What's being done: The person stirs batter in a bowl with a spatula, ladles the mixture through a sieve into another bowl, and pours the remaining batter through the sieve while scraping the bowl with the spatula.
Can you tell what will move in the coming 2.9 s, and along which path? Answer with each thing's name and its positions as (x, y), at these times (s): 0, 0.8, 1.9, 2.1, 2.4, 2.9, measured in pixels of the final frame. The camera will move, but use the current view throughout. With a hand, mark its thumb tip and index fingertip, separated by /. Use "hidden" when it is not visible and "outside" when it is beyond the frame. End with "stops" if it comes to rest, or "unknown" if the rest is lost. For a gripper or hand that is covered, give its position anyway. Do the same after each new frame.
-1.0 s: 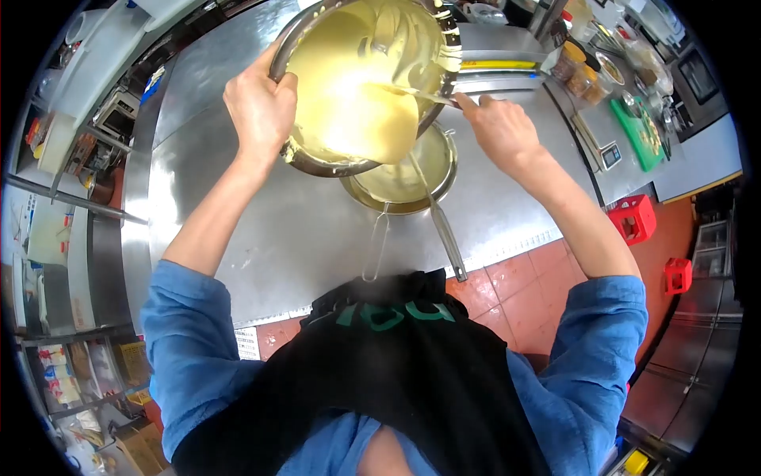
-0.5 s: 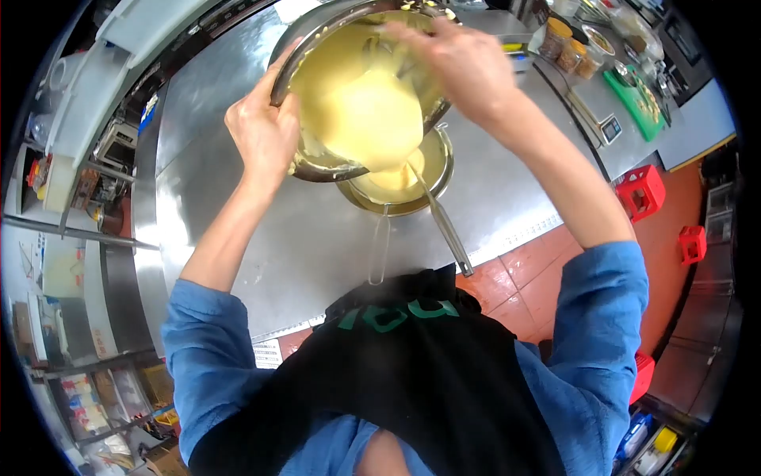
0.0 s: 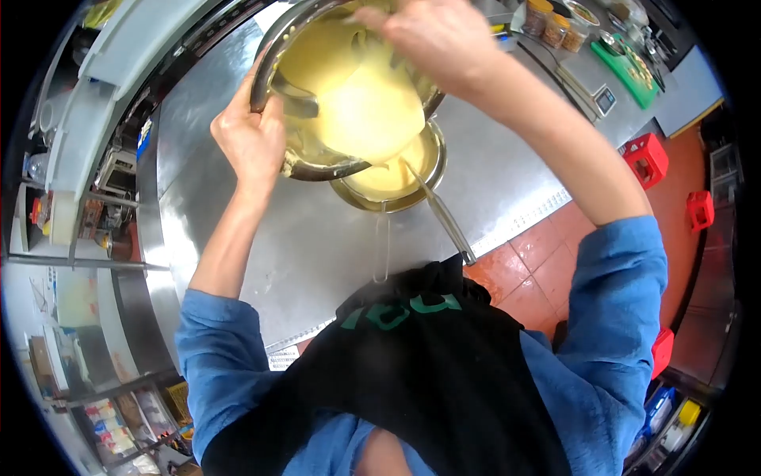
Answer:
large steel mixing bowl: (347, 86) (347, 82) (335, 83) (332, 91) (327, 88) (334, 85)
pale spatula: (366, 36) (396, 34) (404, 84) (397, 43) (420, 103) (398, 3)
left hand: (270, 93)/(262, 62) (263, 101)/(259, 51) (249, 109)/(240, 76) (248, 114)/(239, 82) (247, 117)/(237, 94) (247, 116)/(241, 97)
right hand: (398, 33)/(379, 21) (423, 28)/(417, 13) (462, 98)/(422, 73) (507, 71)/(449, 38) (501, 126)/(458, 97) (545, 5)/outside

